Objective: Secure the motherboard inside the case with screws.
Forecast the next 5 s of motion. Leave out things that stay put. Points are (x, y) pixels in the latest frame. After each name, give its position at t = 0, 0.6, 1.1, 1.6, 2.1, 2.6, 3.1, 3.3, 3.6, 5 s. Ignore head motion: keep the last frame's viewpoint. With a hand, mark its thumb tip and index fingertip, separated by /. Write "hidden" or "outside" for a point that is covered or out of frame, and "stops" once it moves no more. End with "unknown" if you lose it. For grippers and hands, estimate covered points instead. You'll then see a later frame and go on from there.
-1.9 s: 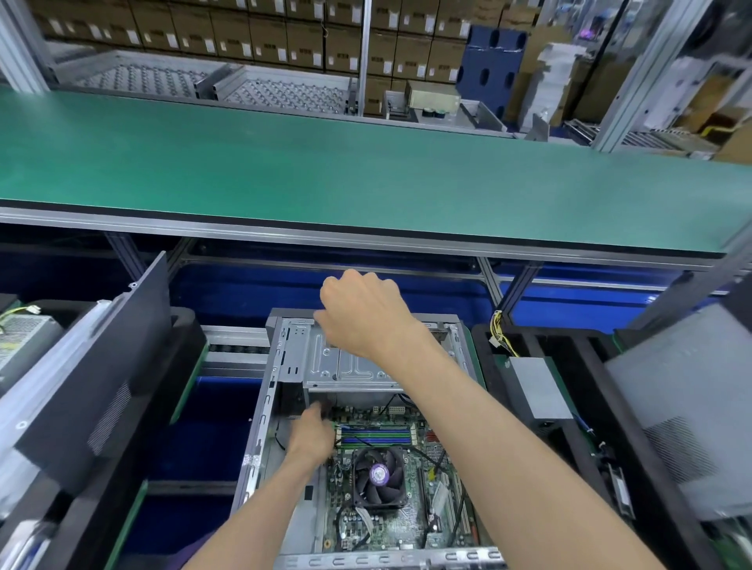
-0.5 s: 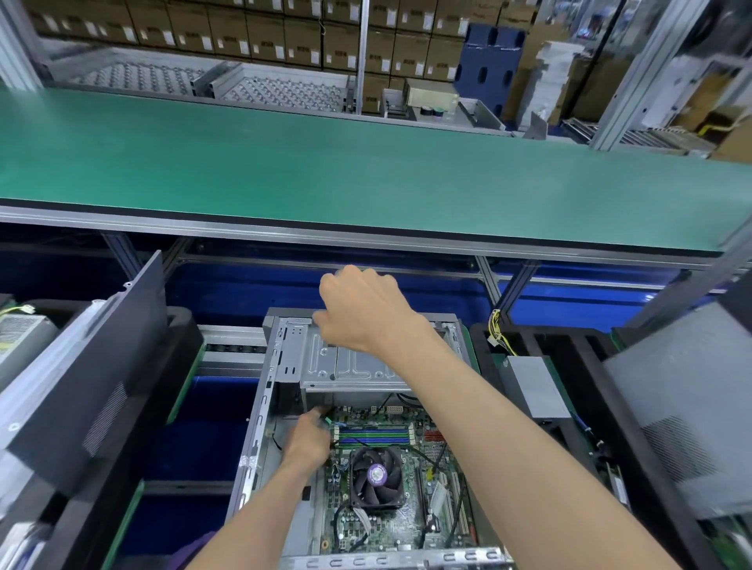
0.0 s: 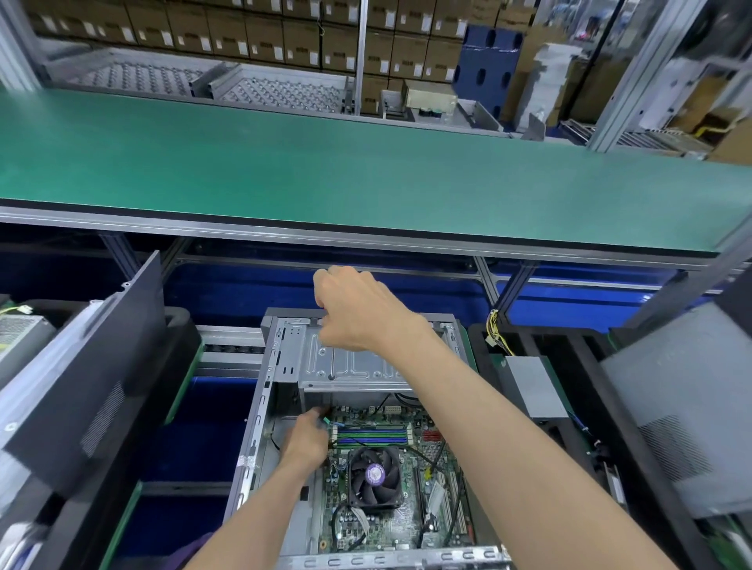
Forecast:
right hand: (329, 314)/(330, 300) (322, 313)/(332, 306) (321, 314)/(324, 307) (331, 298)/(341, 300) (318, 314)/(326, 305) (331, 314)/(330, 303) (329, 301)/(339, 300) (324, 319)/(324, 306) (326, 303)/(337, 299) (329, 311)/(327, 298)

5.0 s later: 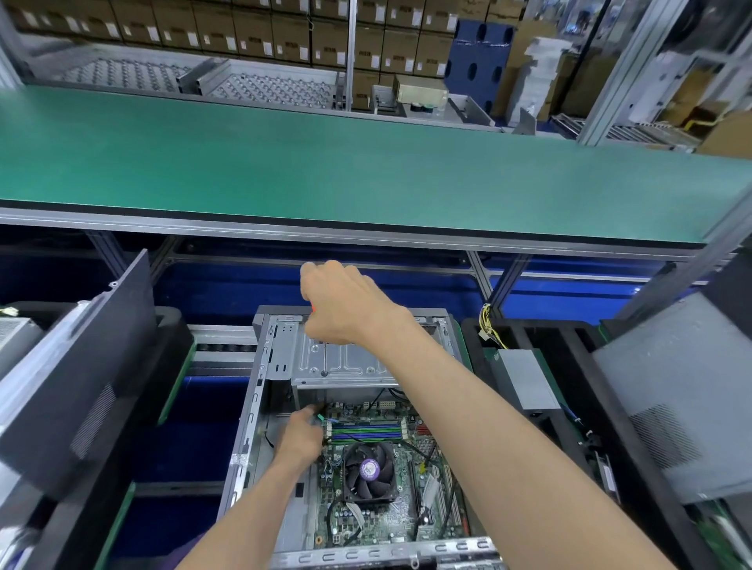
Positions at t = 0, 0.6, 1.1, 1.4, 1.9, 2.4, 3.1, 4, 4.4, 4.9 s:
orange and grey screwdriver: (323, 351) (326, 352) (325, 356) (320, 316) (339, 288) (342, 281) (370, 280) (398, 295) (402, 294) (407, 297)
handful of small dark screws: hidden hidden hidden hidden hidden hidden (315, 433) (310, 448) hidden hidden
left hand: (308, 424)/(307, 401) (308, 423)/(306, 401) (307, 421)/(306, 399) (319, 405)/(314, 395) (307, 396)/(315, 404) (319, 396)/(333, 388) (328, 413)/(341, 397) (332, 405)/(344, 417) (339, 413)/(343, 409) (334, 407)/(344, 402)
right hand: (320, 307)/(317, 294) (318, 303)/(325, 299) (319, 315)/(322, 304) (323, 314)/(317, 292) (326, 305)/(332, 304) (329, 347)/(328, 356) (344, 366)/(338, 381) (358, 372)/(349, 389) stops

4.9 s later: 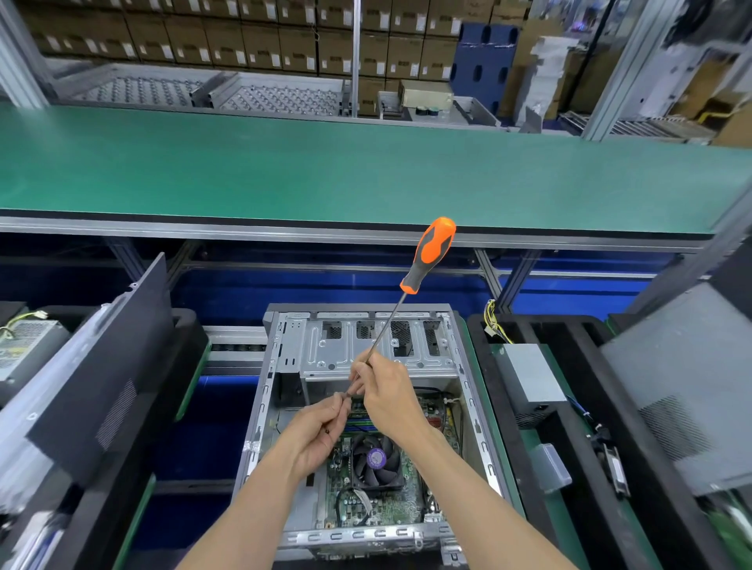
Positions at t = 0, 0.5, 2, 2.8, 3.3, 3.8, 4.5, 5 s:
orange and grey screwdriver: (408, 290) (421, 284) (358, 316) (341, 344) (337, 347) (339, 353) stops
left hand: (341, 398)/(351, 393) (336, 388)/(348, 391) (344, 413)/(342, 411) (315, 448)/(311, 450) (312, 450)/(330, 434) (313, 443)/(330, 434) (331, 434)/(321, 445) (327, 434)/(322, 436)
right hand: (367, 362)/(357, 375) (367, 353)/(356, 367) (347, 328)/(345, 342) (342, 351)/(342, 371) (339, 355)/(339, 374) (334, 361)/(341, 380) (327, 364)/(339, 379) (320, 325)/(321, 308)

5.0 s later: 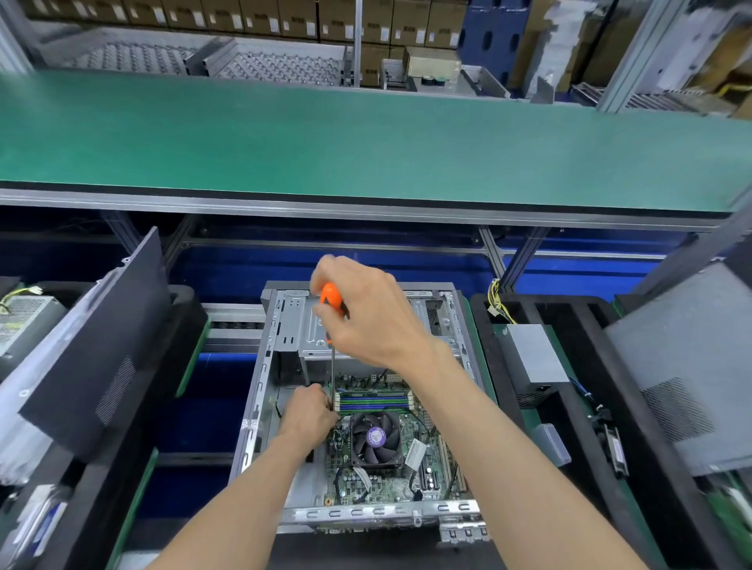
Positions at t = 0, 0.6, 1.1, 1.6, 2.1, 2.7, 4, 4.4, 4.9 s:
orange and grey screwdriver: (333, 335) (331, 364) (333, 351) (336, 358) (332, 365) (335, 368) (325, 343) (334, 347) (330, 372)
right hand: (318, 303)/(319, 285) (316, 312)/(321, 298) (330, 318)/(328, 304) (332, 302)/(343, 303) (326, 322)/(329, 311) (325, 314)/(338, 313) (334, 339)/(320, 340) (339, 332)/(333, 313) (327, 329)/(322, 315)

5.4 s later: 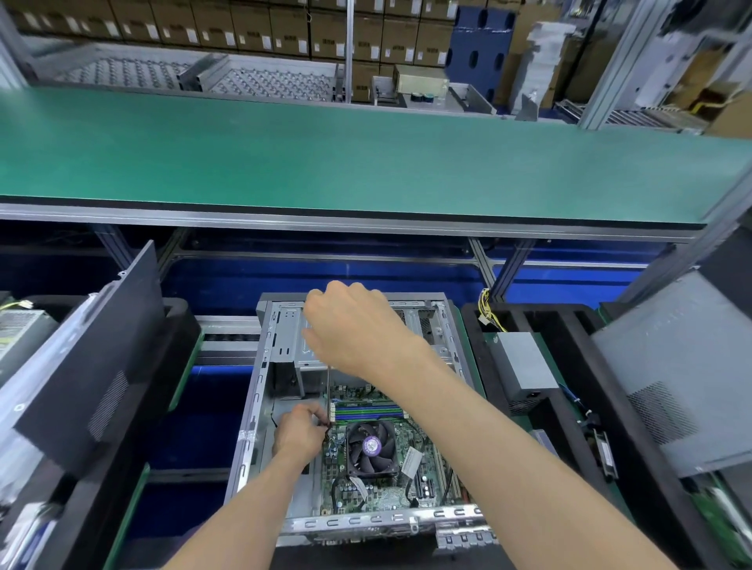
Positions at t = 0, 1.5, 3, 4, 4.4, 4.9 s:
orange and grey screwdriver: (328, 374) (329, 380) (333, 339) (342, 341) (359, 321) (354, 308)
left hand: (318, 424)/(325, 425) (316, 426)/(326, 424) (310, 426)/(326, 424) (314, 422)/(322, 426) (318, 390)/(322, 405) (313, 402)/(314, 399)
right hand: (314, 319)/(323, 315) (312, 337)/(320, 318) (321, 333)/(320, 312) (350, 316)/(342, 305) (358, 288)/(364, 266) (349, 264)/(371, 257)

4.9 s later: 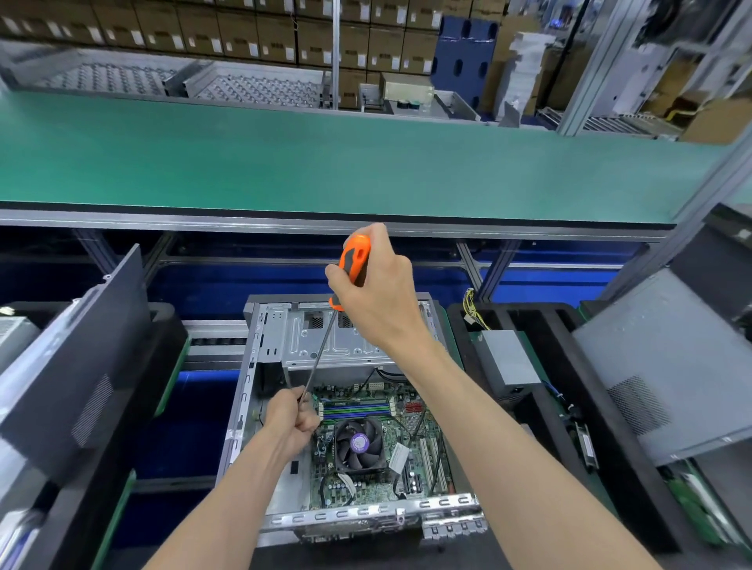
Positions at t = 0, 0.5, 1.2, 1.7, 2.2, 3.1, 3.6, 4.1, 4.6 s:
orange and grey screwdriver: (337, 304) (391, 281) (461, 275) (465, 278) (464, 277) (464, 278) (428, 318) (421, 334) (418, 338)
left hand: (301, 402)/(302, 398) (341, 382)/(344, 389) (380, 373)/(387, 370) (373, 369)/(385, 368) (371, 370)/(383, 365) (354, 381)/(368, 396) (403, 395)/(406, 388) stops
right hand: (332, 262)/(353, 255) (370, 322)/(367, 343) (429, 305)/(423, 325) (431, 306)/(422, 324) (425, 306)/(418, 324) (435, 311)/(434, 331) (416, 344)/(421, 361) (411, 358)/(416, 373) (408, 360)/(412, 377)

